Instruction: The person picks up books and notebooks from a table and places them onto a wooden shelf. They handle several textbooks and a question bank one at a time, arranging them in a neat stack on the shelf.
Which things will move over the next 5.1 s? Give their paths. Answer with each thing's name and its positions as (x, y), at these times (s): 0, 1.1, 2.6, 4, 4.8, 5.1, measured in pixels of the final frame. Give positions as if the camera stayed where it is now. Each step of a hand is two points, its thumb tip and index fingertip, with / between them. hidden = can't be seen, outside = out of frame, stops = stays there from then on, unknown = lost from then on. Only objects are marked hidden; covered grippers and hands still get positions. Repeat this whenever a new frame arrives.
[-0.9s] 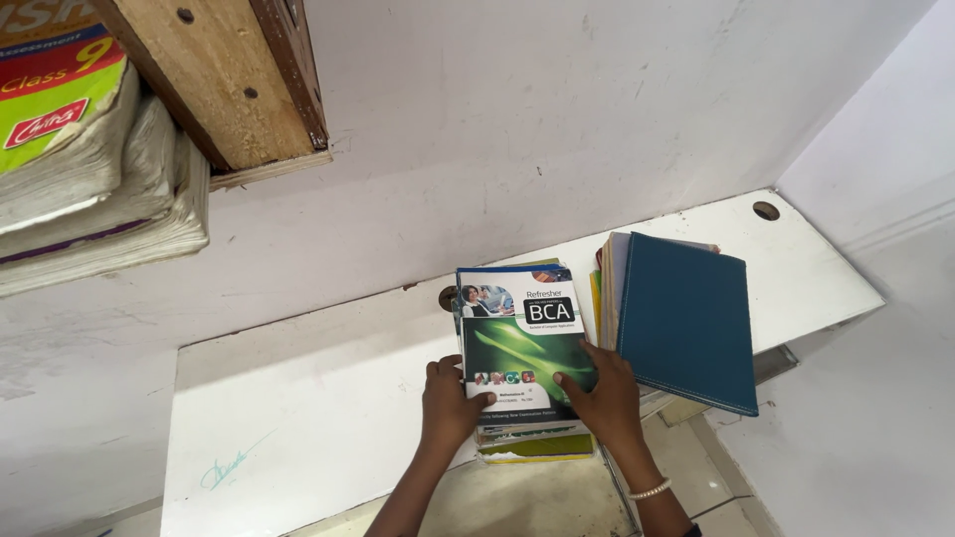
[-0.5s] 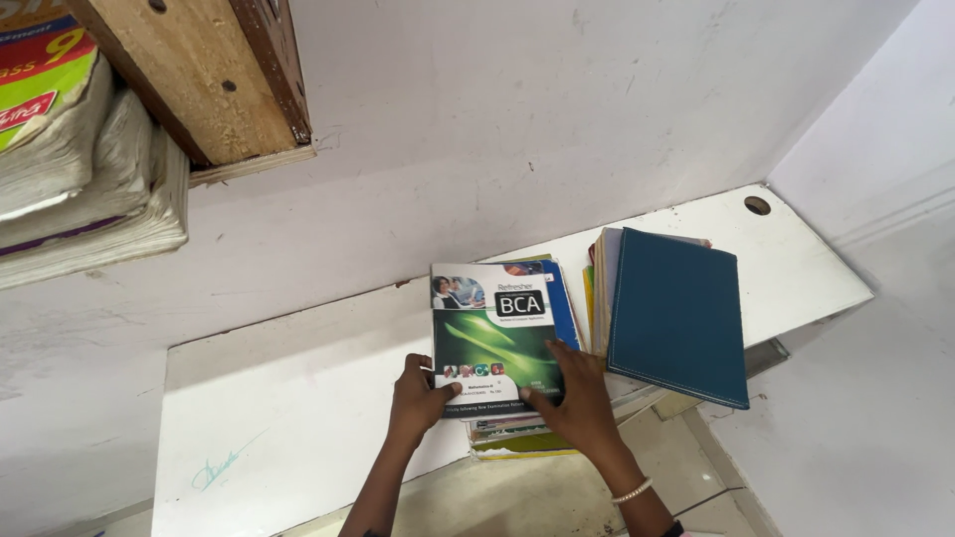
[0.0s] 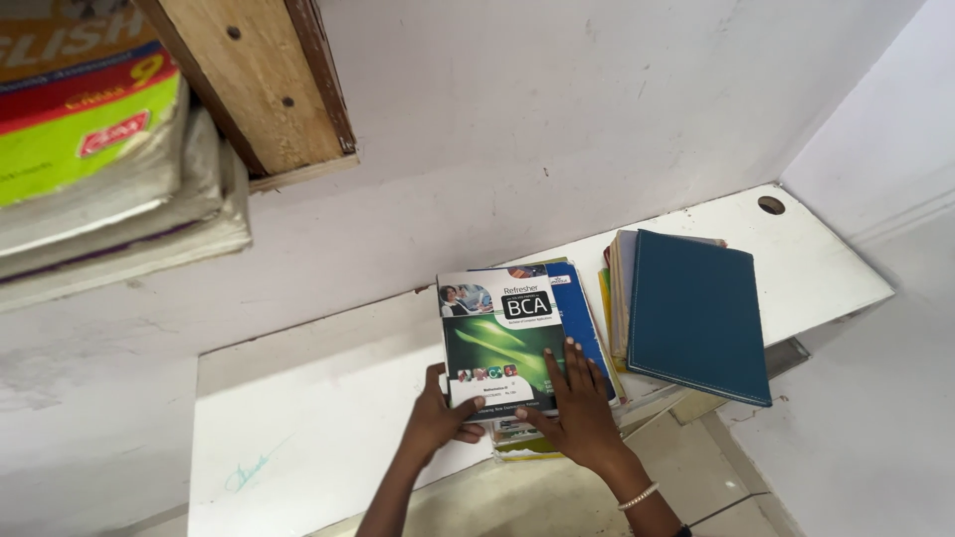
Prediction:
green and white BCA Refresher book: (500, 342) (535, 318) hidden hidden hidden hidden
left hand: (480, 397)/(451, 370) (437, 437)/(430, 370) unknown
right hand: (518, 416)/(552, 350) (509, 402)/(572, 359) unknown

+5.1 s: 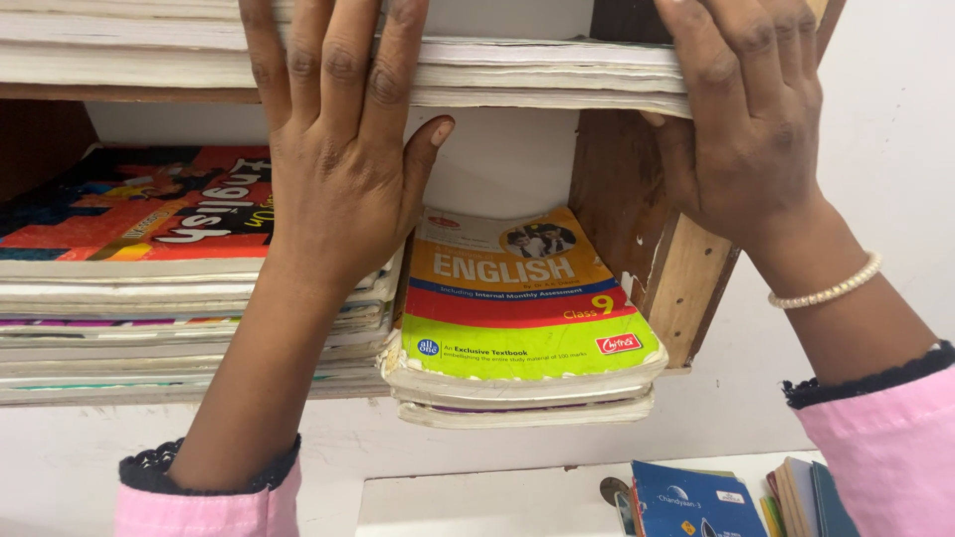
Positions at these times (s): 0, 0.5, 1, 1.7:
left hand: (454, 122)/outside (434, 103)/outside (485, 214)/(413, 107) (673, 536)/(680, 490)
right hand: (648, 91)/(674, 5) (650, 89)/(710, 3) (670, 217)/(757, 131) (764, 496)/(761, 463)

